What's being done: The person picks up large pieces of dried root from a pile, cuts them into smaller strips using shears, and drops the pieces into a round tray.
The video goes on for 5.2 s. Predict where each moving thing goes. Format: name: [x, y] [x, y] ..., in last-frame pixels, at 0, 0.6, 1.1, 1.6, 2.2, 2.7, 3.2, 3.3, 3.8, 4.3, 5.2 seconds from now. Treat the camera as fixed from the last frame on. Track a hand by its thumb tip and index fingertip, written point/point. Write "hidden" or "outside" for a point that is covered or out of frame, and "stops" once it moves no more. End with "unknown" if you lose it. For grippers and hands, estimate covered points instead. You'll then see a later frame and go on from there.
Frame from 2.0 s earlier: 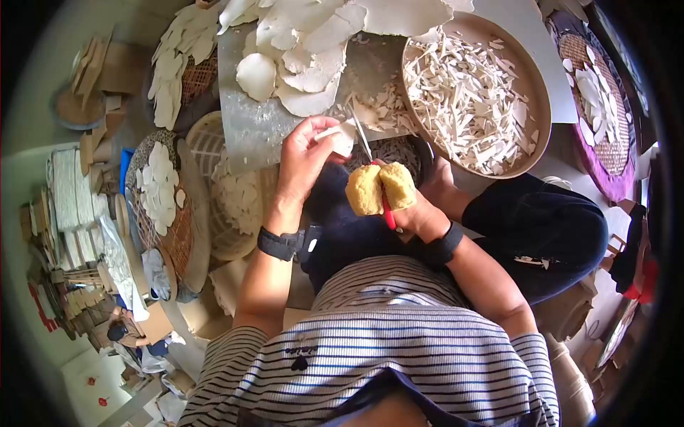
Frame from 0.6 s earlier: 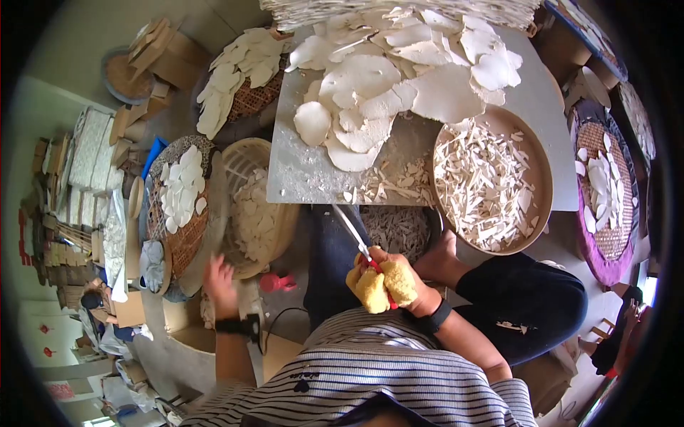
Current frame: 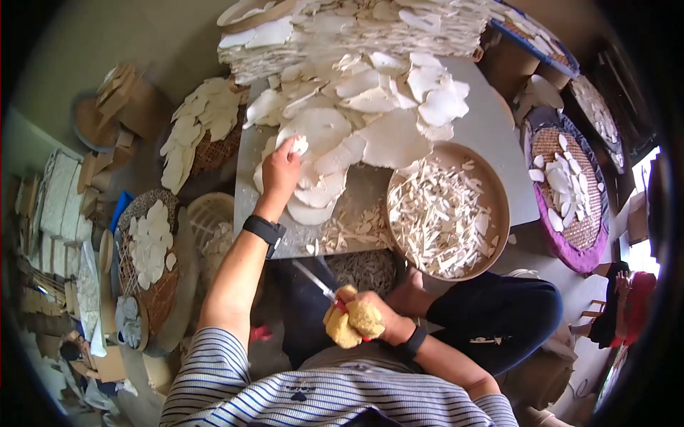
red shears with yellow padded handles: [342, 306] [369, 281] [372, 281] [373, 276] [373, 278] [371, 278] [370, 280] [370, 282] [367, 283] [361, 287] [369, 274]
small white root piece: [299, 145] [348, 230] [351, 235] [355, 231] [353, 233] [353, 237] [350, 231] [348, 233] [346, 235] hidden hidden
long white root slice: [340, 156] [340, 156] [340, 156] [340, 156] [340, 156] [340, 156] [340, 156] [340, 156] [340, 156] [340, 156] [341, 214]
left hand: [294, 156]/[299, 145] [347, 236]/[342, 219] [351, 238]/[346, 220] [350, 234]/[340, 222] [350, 233]/[351, 218] [348, 237]/[347, 224] [346, 234]/[343, 224] [345, 235]/[342, 226] [340, 233]/[340, 222] [222, 243]/[215, 227] [331, 223]/[331, 208]
right hand: [340, 324]/[341, 315] [369, 274]/[357, 275] [372, 274]/[359, 277] [369, 272]/[360, 272] [366, 280]/[359, 280] [364, 276]/[356, 276] [374, 271]/[364, 272] [375, 272]/[364, 272] [371, 273]/[359, 273] [352, 299]/[354, 292] [363, 284]/[356, 269]

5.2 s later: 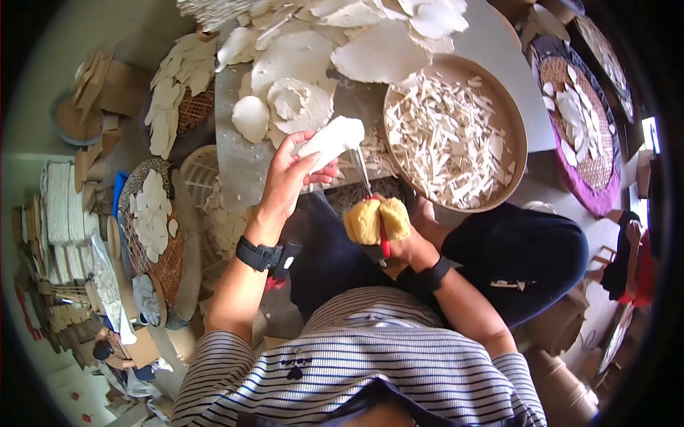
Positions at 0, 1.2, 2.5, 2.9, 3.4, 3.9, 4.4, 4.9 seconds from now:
red shears with yellow padded handles: [373, 208] [367, 198] [369, 215] [372, 218] [408, 219] [418, 223] stops
long white root slice: [331, 142] [332, 155] [335, 171] [336, 178] [364, 162] [398, 157] [404, 168] [374, 174]
left hand: [319, 153]/[318, 136] [320, 161]/[323, 147] [332, 169]/[325, 147] [333, 173]/[334, 150] [362, 158]/[351, 136] [406, 156]/[403, 134] [414, 167]/[413, 144] [382, 168]/[379, 144]
right hand: [367, 221]/[357, 204] [362, 209]/[349, 197] [354, 238]/[348, 218] [359, 233]/[355, 222] [416, 209]/[398, 201] [425, 210]/[416, 200] [425, 210]/[417, 200] [405, 231]/[411, 215]

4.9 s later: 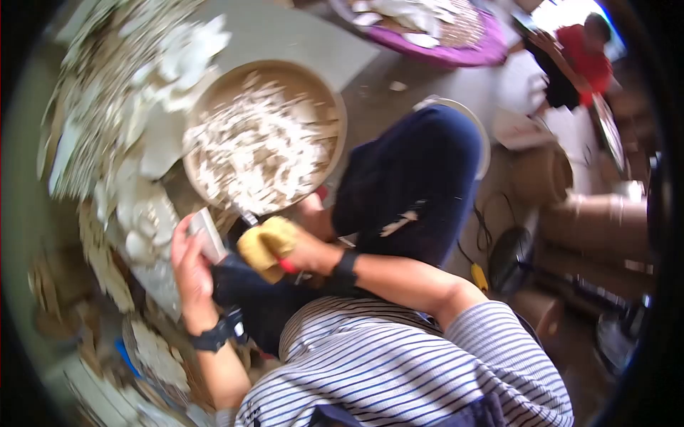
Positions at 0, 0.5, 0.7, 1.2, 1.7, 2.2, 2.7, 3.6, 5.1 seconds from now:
red shears with yellow padded handles: [265, 241] [249, 294] [235, 286] [261, 260] [251, 273] [232, 301] [245, 254] [244, 262] [245, 268]
long white root slice: [207, 236] [376, 238] [332, 257] [145, 255] hidden hidden hidden hidden hidden
small white root offcut: [196, 215] [196, 215] [196, 215] [196, 215] [196, 215] [194, 216] [199, 244] [203, 252] hidden
left hand: [198, 233]/[190, 215] [381, 230]/[381, 167] [336, 252]/[340, 196] [135, 249]/[136, 221] [120, 241]/[124, 231] [191, 224]/[184, 218] [194, 253]/[189, 245] [195, 255]/[192, 242] [151, 234]/[145, 234]
right hand: [260, 257]/[253, 243] [230, 283]/[220, 274] [229, 280]/[221, 269] [263, 273]/[255, 271] [251, 272]/[242, 269] [225, 305]/[227, 305] [242, 264]/[233, 266] [245, 283]/[232, 276] [242, 273]/[239, 272]

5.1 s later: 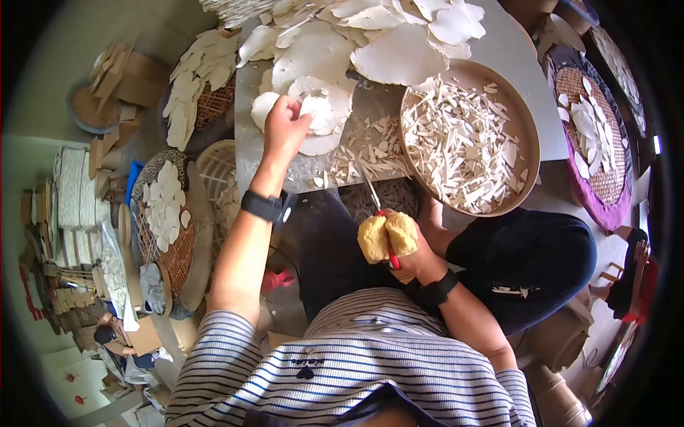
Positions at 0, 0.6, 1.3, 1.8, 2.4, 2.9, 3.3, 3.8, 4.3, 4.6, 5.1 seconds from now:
red shears with yellow padded handles: [384, 224] [392, 217] [394, 216] [397, 220] [391, 219] [393, 216] [390, 220] [377, 231] [378, 235] [380, 234] [385, 238]
small rounded white root slice: [315, 113] [368, 164] [367, 165] [359, 160] [365, 169] [371, 181] [363, 168] [299, 185] hidden hidden hidden
left hand: [313, 114]/[305, 108] [364, 163]/[358, 142] [363, 166]/[359, 149] [353, 157]/[349, 143] [361, 165]/[359, 149] [367, 172]/[367, 158] [361, 164]/[359, 151] [295, 176]/[299, 169] [306, 106]/[300, 87] [324, 127]/[329, 116] [315, 132]/[296, 120]
right hand: [379, 227]/[372, 221] [384, 220]/[379, 215] [381, 228]/[378, 207] [393, 213]/[389, 212] [377, 230]/[374, 215] [383, 225]/[377, 211] [385, 217]/[375, 217] [368, 242]/[370, 234] [371, 250]/[370, 235] [372, 238]/[374, 236] [380, 255]/[373, 230]

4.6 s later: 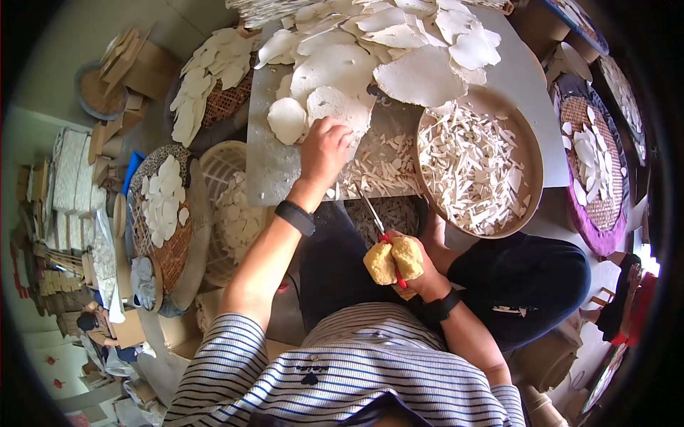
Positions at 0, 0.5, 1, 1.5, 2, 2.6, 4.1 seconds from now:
red shears with yellow padded handles: [389, 249] [395, 253] [390, 253] [401, 253] [403, 243] [403, 229] [398, 242]
large round white root slice with a hole: [340, 112] [335, 117] [325, 116] [333, 129] [337, 143] [358, 191] [345, 189]
left hand: [343, 139]/[349, 129] [330, 142]/[313, 129] [315, 130]/[297, 121] [315, 131]/[306, 119] [318, 164]/[320, 157] [355, 217]/[334, 188] [340, 205]/[315, 181]
right hand: [381, 252]/[383, 251] [390, 269]/[384, 245] [380, 258]/[382, 251] [389, 251]/[384, 259] [397, 266]/[392, 239] [387, 250]/[382, 231] [386, 250]/[380, 238]

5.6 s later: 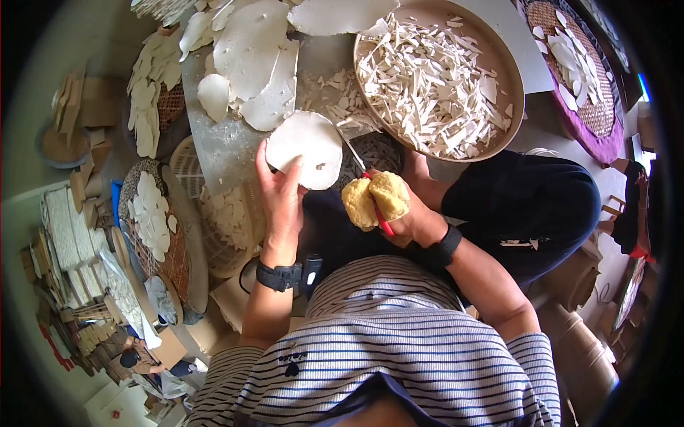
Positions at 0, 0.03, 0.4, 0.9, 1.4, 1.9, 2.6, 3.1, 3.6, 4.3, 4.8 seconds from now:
red shears with yellow padded handles: [371, 188] [370, 189] [373, 187] [377, 189] [382, 184] [381, 191] [381, 205] [388, 197] [388, 193] [384, 190] [380, 189]
large round white root slice with a hole: [305, 151] [304, 150] [308, 155] [315, 164] [318, 157] [308, 158] [308, 176] [314, 175] [300, 151] [307, 168] [286, 150]
left hand: [297, 161]/[276, 141] [298, 161]/[275, 139] [304, 161]/[277, 130] [310, 168]/[290, 130] [305, 164]/[287, 132] [293, 156]/[289, 131] [300, 166]/[305, 143] [300, 172]/[289, 135] [278, 161]/[281, 144] [281, 166]/[268, 139] [272, 154]/[267, 134]
right hand: [359, 203]/[354, 191] [359, 203]/[354, 190] [361, 200]/[354, 193] [363, 213]/[356, 190] [370, 205]/[363, 189] [372, 223]/[361, 184] [373, 210]/[366, 204] [378, 214]/[376, 199] [378, 211]/[377, 191] [379, 210]/[360, 195] [373, 232]/[360, 202]

